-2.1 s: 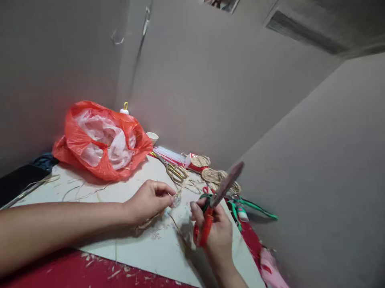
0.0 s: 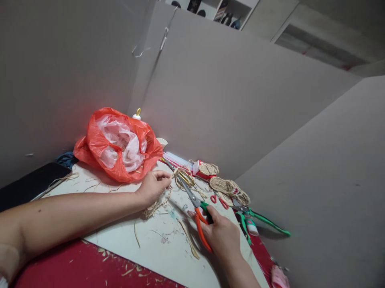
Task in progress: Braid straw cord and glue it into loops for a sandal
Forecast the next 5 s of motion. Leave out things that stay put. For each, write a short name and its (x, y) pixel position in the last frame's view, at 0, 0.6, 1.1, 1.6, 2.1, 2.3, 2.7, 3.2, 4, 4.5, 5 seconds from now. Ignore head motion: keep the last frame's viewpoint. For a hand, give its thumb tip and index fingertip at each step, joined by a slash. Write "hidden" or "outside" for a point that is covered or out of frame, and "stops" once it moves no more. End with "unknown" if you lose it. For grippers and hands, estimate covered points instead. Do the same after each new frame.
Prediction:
large scissors with orange and green handles: (197, 207) (196, 205) (210, 207) (204, 222) (202, 218) stops
braided straw cord: (160, 202) (158, 204) (163, 199) (166, 195) (188, 196) (191, 190) (230, 169) (239, 179) (270, 180) (250, 186) (224, 184)
left hand: (172, 182)/(174, 181) (173, 185)/(175, 184) (173, 181)/(176, 179) (176, 180)/(177, 178) (189, 202)/(189, 191) (190, 200)/(190, 190) (189, 189)/(185, 196) (189, 193)/(180, 197) (168, 180)/(159, 188) (206, 171)/(195, 169) (231, 180)/(229, 182)
right hand: (195, 213)/(203, 215) (193, 210)/(203, 213) (203, 207)/(211, 216) (203, 228)/(213, 234) (197, 194)/(188, 203) (203, 182)/(198, 193) (284, 147)/(265, 150) (303, 170)/(286, 170) (367, 172)/(342, 173) (293, 158)/(268, 162) (256, 155)/(237, 161)

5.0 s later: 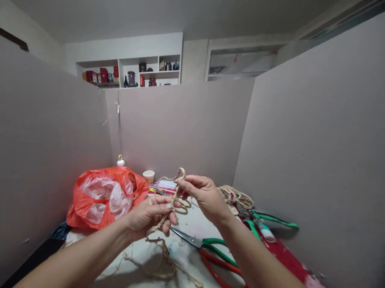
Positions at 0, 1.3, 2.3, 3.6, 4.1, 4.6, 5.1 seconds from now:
large scissors with orange and green handles: (205, 248) (223, 255) (197, 245) (198, 247) (200, 245) (202, 247) (199, 248)
braided straw cord: (168, 212) (154, 244) (156, 243) (157, 244) (154, 241) stops
left hand: (173, 206)/(180, 206) (157, 227)/(164, 221) (159, 225)/(165, 216) (160, 225)/(164, 217) (160, 224)/(163, 220) (159, 221)/(157, 221) (161, 224)/(157, 223)
right hand: (177, 181)/(174, 188) (224, 277)/(227, 264) (194, 255)/(205, 245) (195, 257)/(207, 253) (197, 258)/(207, 249) stops

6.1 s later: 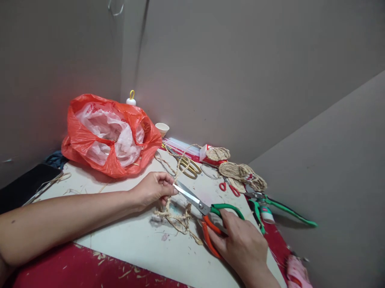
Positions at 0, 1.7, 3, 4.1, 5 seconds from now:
large scissors with orange and green handles: (208, 212) hidden (233, 176) (218, 177) (213, 176)
braided straw cord: (170, 200) (172, 204) (189, 193) (180, 184) (185, 200)
left hand: (181, 192)/(174, 185) (182, 189)/(186, 189) (189, 188)/(188, 187) (186, 183)/(185, 189) (188, 193)/(189, 203)

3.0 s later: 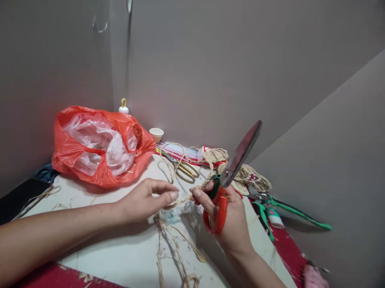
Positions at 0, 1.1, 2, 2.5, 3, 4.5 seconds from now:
large scissors with orange and green handles: (224, 182) (210, 184) (204, 183) (224, 185) (218, 185) (192, 189)
braided straw cord: (179, 203) (171, 193) (177, 211) (183, 211) (182, 211) (154, 197)
left hand: (178, 197)/(179, 197) (175, 193)/(176, 199) (178, 204)/(181, 214) (186, 222)/(188, 224) (187, 217)/(181, 223) (167, 182)/(170, 181)
right hand: (193, 191)/(205, 192) (191, 188)/(196, 191) (182, 193)/(191, 194) (190, 195)/(192, 194) (188, 198)/(195, 195) (186, 198)/(201, 193)

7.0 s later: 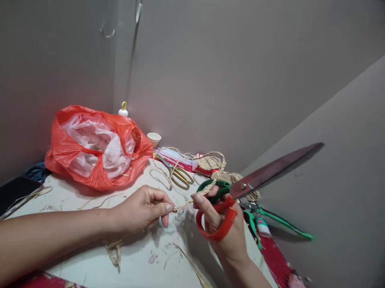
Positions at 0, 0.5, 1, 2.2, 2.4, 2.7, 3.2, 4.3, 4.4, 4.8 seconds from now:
large scissors with orange and green handles: (235, 194) (220, 195) (218, 196) (212, 199) (210, 199) (215, 193) (207, 197) (190, 193) stops
braided straw cord: (180, 207) (178, 210) (176, 215) (176, 216) (177, 216) (175, 210) (176, 208) (162, 185) stops
left hand: (178, 208)/(171, 221) (177, 211)/(183, 217) (182, 229)/(181, 231) (178, 225)/(179, 221) (180, 222)/(178, 221) (179, 212)/(175, 211) (180, 211)/(176, 211) (168, 181)/(165, 177) (168, 182)/(165, 178) (167, 181)/(163, 180)
right hand: (196, 195)/(208, 196) (189, 196)/(200, 197) (185, 198)/(196, 200) (182, 201)/(193, 203) (181, 201)/(191, 204) (188, 197)/(195, 198) (180, 202)/(188, 202) (185, 201)/(195, 201) (185, 202)/(196, 202) (185, 202)/(199, 205)

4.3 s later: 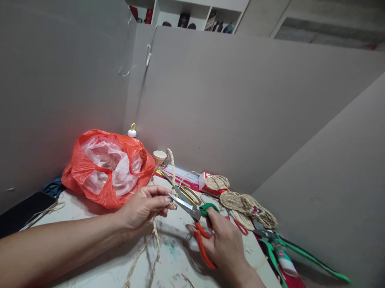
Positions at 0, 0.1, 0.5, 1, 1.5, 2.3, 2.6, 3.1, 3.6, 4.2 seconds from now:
large scissors with orange and green handles: (198, 214) (198, 215) (199, 217) (212, 217) (215, 216) (235, 219) (236, 215) (223, 205) (198, 214) (195, 213)
braided straw cord: (170, 204) (170, 205) (170, 205) (171, 204) (182, 230) (186, 233) (188, 234) (170, 224) (162, 213) (161, 216)
left hand: (175, 201)/(173, 196) (175, 201)/(173, 197) (174, 200)/(171, 199) (175, 200)/(171, 198) (185, 229)/(179, 232) (186, 239)/(184, 235) (187, 245)/(187, 236) (180, 216)/(177, 210) (171, 202)/(170, 197) (172, 202)/(170, 200)
right hand: (193, 224)/(203, 224) (193, 224)/(204, 226) (193, 224)/(208, 229) (197, 219)/(212, 229) (187, 225)/(196, 222) (200, 214)/(210, 219) (202, 212)/(212, 215) (205, 209)/(209, 218) (196, 225)/(203, 220) (192, 222)/(206, 221)

